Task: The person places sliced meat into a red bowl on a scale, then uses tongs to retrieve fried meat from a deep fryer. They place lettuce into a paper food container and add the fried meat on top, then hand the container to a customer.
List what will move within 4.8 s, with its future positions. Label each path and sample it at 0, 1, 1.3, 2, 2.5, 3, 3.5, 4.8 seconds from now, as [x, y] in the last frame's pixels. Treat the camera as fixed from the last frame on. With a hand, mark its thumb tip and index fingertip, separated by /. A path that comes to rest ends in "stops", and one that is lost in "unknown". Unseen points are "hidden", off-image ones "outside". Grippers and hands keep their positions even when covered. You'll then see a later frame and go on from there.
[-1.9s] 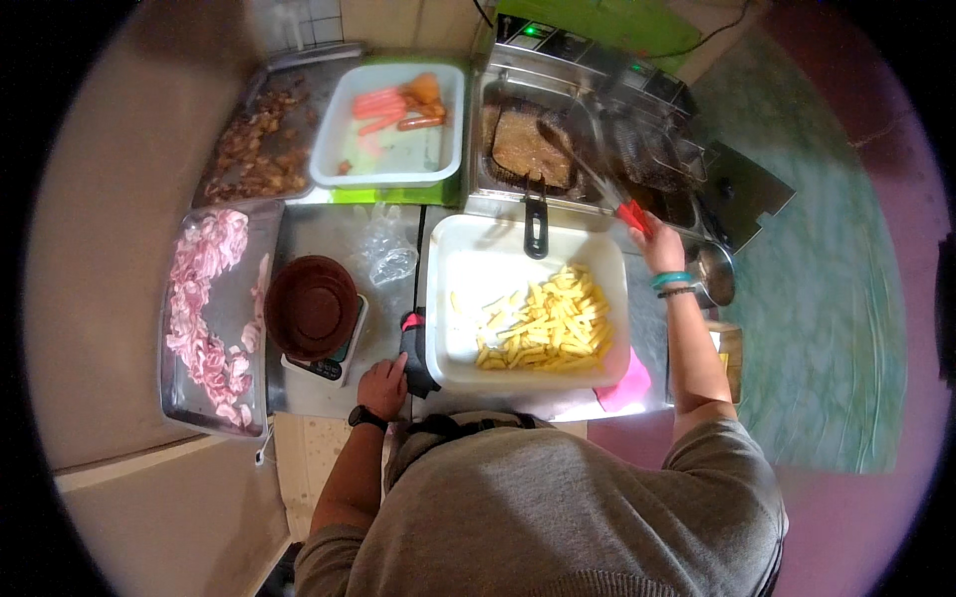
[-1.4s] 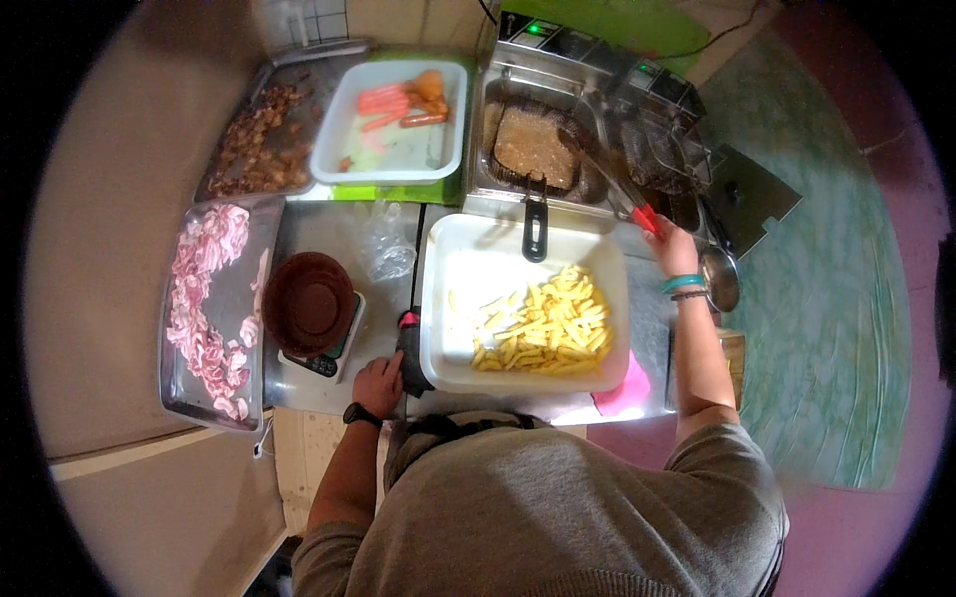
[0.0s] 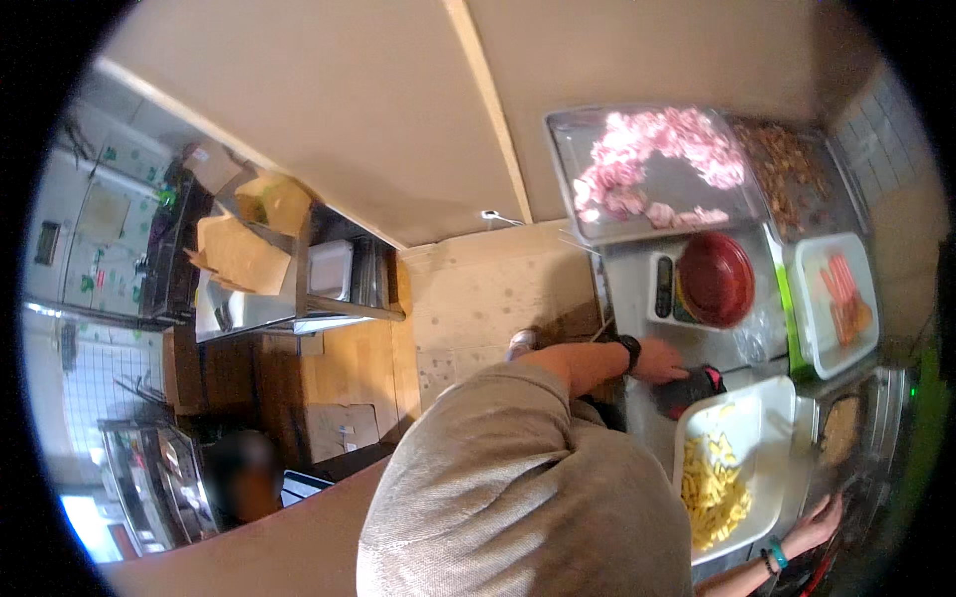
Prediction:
large kraft paper box with lettuce: [227, 246] [212, 240] [195, 232] [474, 209] [694, 341] [717, 396] [713, 393] [179, 239]
left hand: [668, 380]/[684, 374] [220, 249]/[209, 248] [184, 252]/[181, 250] [453, 304]/[462, 291] [601, 388]/[611, 346] [672, 384]/[675, 369] [662, 383]/[662, 366] [175, 272]/[184, 268]
right hand: [831, 498]/[843, 494] [726, 256]/[733, 244] [668, 217]/[674, 209] [541, 270]/[531, 238] [666, 406]/[694, 380] [686, 461]/[710, 442] [683, 458]/[694, 438] [455, 306]/[452, 285]

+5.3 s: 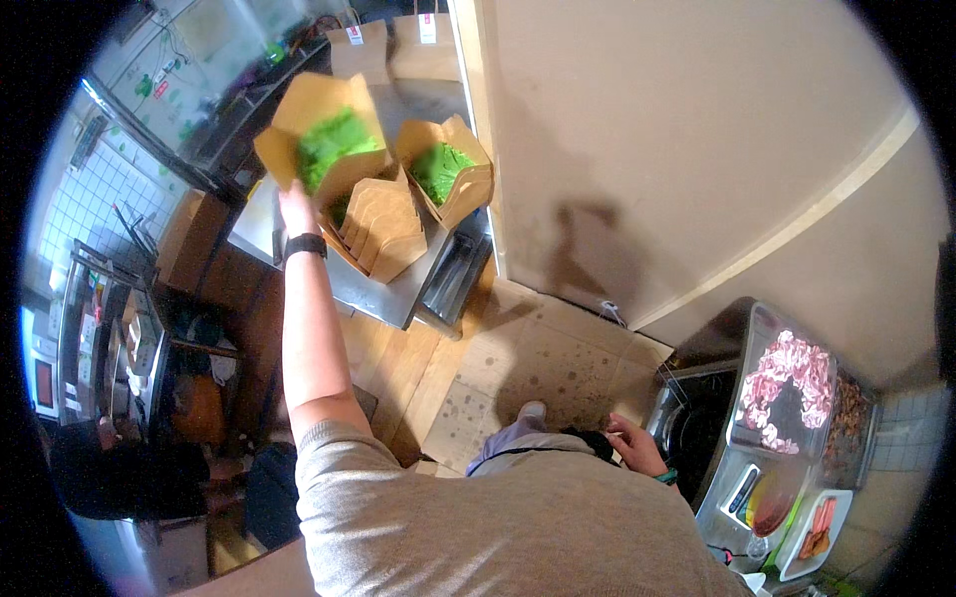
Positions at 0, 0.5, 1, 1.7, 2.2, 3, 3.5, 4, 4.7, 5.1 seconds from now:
large kraft paper box with lettuce: [329, 142] [347, 168] [347, 168] hidden hidden hidden hidden hidden hidden hidden
stack of large kraft paper boxes: [376, 225] [376, 225] [376, 225] [376, 225] [376, 225] [387, 222] [448, 188] stops
stack of small kraft paper boxes: [451, 181] [451, 181] [446, 175] [419, 148] [356, 170] [370, 160] [435, 132] stops
small kraft paper box with lettuce: [442, 167] [442, 167] [438, 166] [388, 88] [340, 147] [353, 137] [422, 107] [416, 108] [409, 94] [390, 53]
left hand: [296, 178]/[300, 181] [439, 187]/[429, 160] [460, 197]/[456, 194] [336, 147]/[339, 125] [343, 172]/[345, 170] [326, 218]/[334, 224] [395, 193]/[397, 186] [409, 162]/[366, 142] [421, 116]/[420, 110] [353, 66]/[354, 43]
right hand: [611, 439]/[614, 417] [611, 439]/[613, 417] [614, 447]/[619, 428] [598, 428]/[595, 408] [613, 434]/[607, 415] [616, 438]/[612, 418] [615, 441]/[616, 420] [615, 452]/[613, 431] [608, 453]/[609, 437] [611, 457]/[610, 441]

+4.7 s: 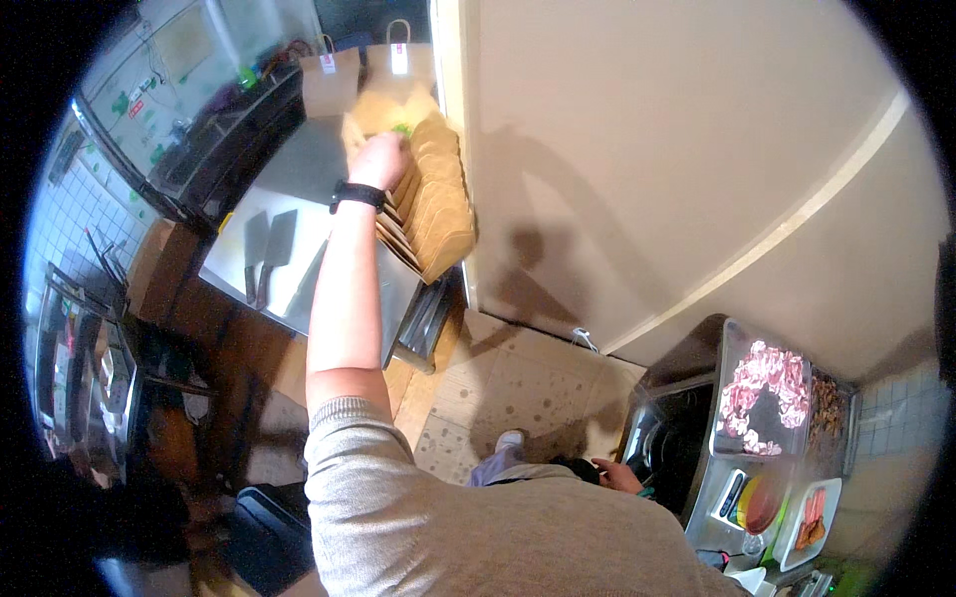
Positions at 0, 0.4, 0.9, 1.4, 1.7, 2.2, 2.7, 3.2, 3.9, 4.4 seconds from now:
small kraft paper box with lettuce: [393, 128] [383, 86] [675, 340] [747, 478] [754, 528] [727, 558] [724, 558] [724, 556] [728, 562] [727, 565]
left hand: [405, 151]/[403, 145] [345, 99]/[347, 75] [627, 395]/[651, 389] [724, 524]/[753, 486] [732, 531]/[733, 517] [707, 554]/[708, 547] [705, 551]/[707, 547] [705, 552]/[704, 549] [705, 562]/[707, 557] [705, 564]/[705, 559]
right hand: [595, 476]/[595, 460] [598, 479]/[596, 464] [692, 428]/[668, 400] [718, 534]/[736, 512] [720, 576]/[745, 558] outside outside outside outside outside

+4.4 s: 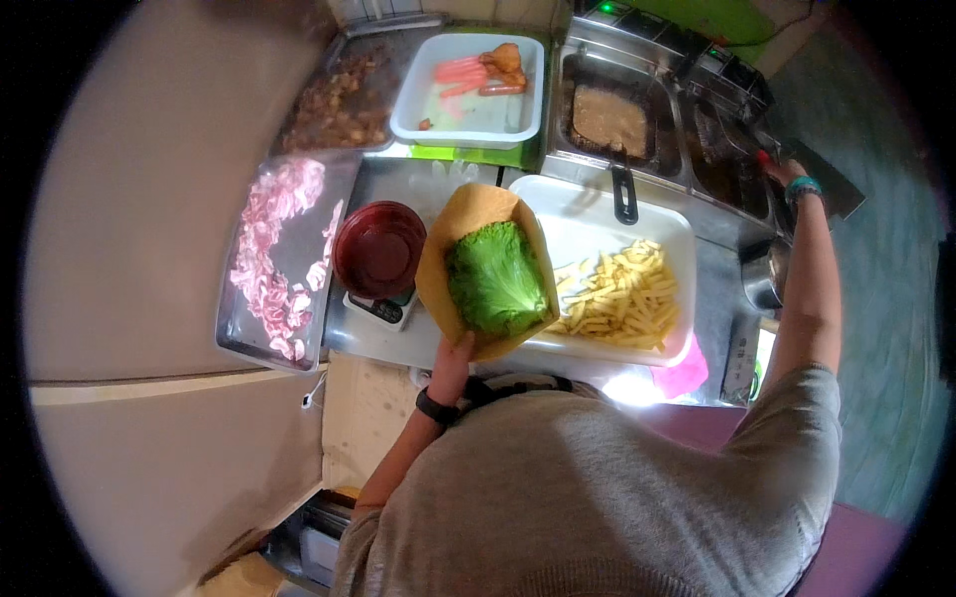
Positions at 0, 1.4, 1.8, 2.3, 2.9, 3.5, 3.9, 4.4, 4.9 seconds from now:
metal tongs with red handles: [751, 148] [654, 135] [674, 135] [659, 121] [640, 135] [633, 126] [653, 134] [657, 120] [653, 131]
right hand: [762, 163]/[773, 163] [675, 147]/[683, 144] [718, 146]/[722, 134] [685, 134]/[696, 129] [690, 151]/[694, 142] [656, 143]/[671, 141] [695, 146]/[704, 142] [686, 132]/[700, 131] [697, 147]/[701, 148]

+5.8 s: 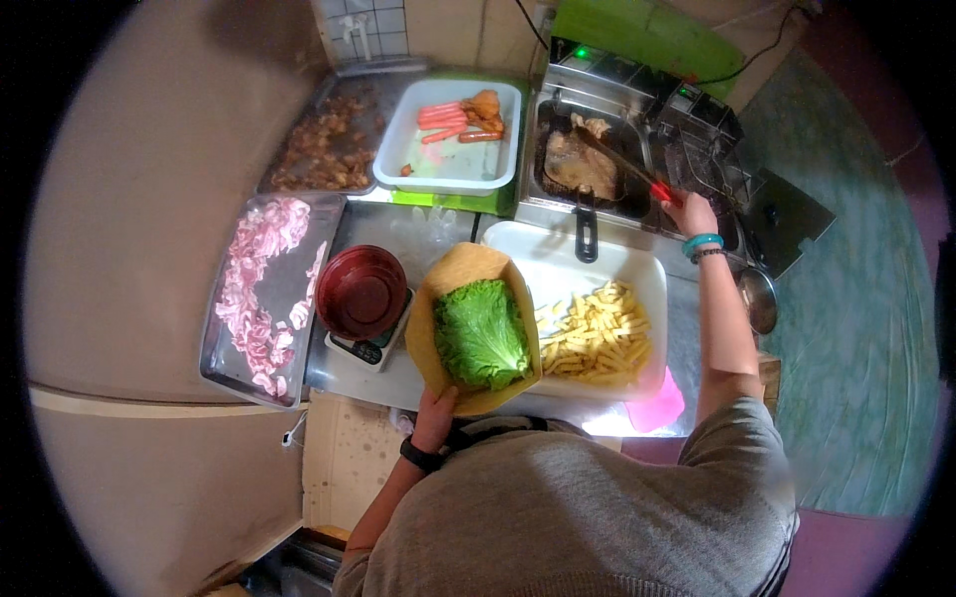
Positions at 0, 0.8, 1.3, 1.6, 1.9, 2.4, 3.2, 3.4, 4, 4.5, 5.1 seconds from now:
metal tongs with red handles: [627, 166] [666, 207] [644, 186] [629, 179] [629, 162] [628, 183] [602, 175] [608, 178] [633, 182] [630, 179] [603, 181]
right hand: [665, 206]/[671, 196] [691, 225]/[699, 215] [677, 205]/[696, 196] [665, 170]/[667, 170] [653, 175]/[664, 173] [671, 197]/[674, 196] [628, 195]/[638, 189] [631, 196]/[636, 189] [675, 212]/[684, 204] [666, 212]/[679, 204] [621, 198]/[631, 200]

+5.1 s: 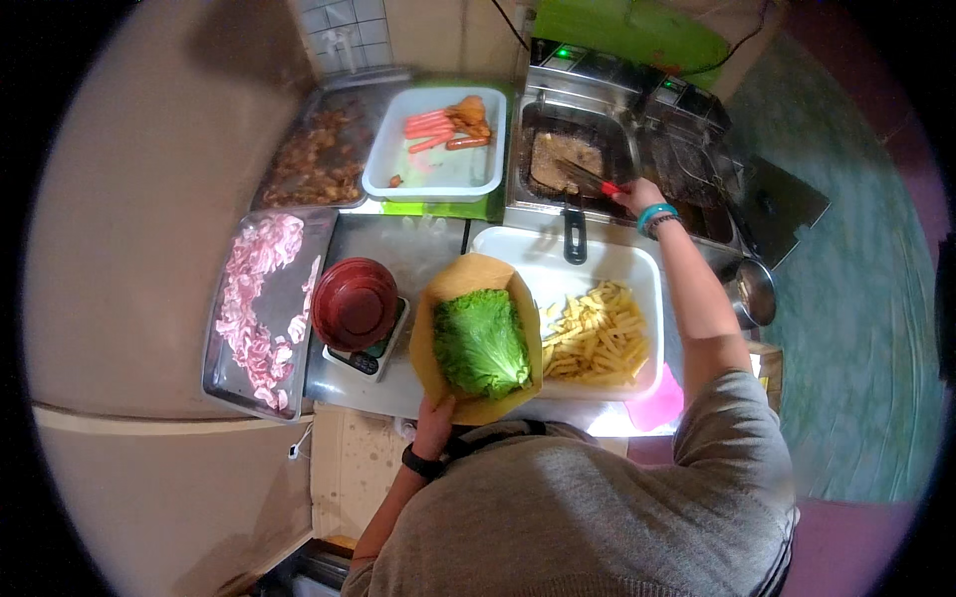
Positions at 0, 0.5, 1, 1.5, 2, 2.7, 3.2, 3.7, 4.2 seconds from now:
metal tongs with red handles: [593, 179] [614, 179] [611, 164] [593, 179] [610, 165] [635, 186] [641, 197] [651, 187] [648, 172]
right hand: [612, 195]/[623, 197] [661, 202]/[668, 193] [639, 188]/[651, 181] [616, 195]/[627, 193] [646, 212]/[658, 203] [664, 230]/[676, 215] [671, 232]/[681, 220] [676, 231]/[688, 215] [679, 226]/[689, 213]

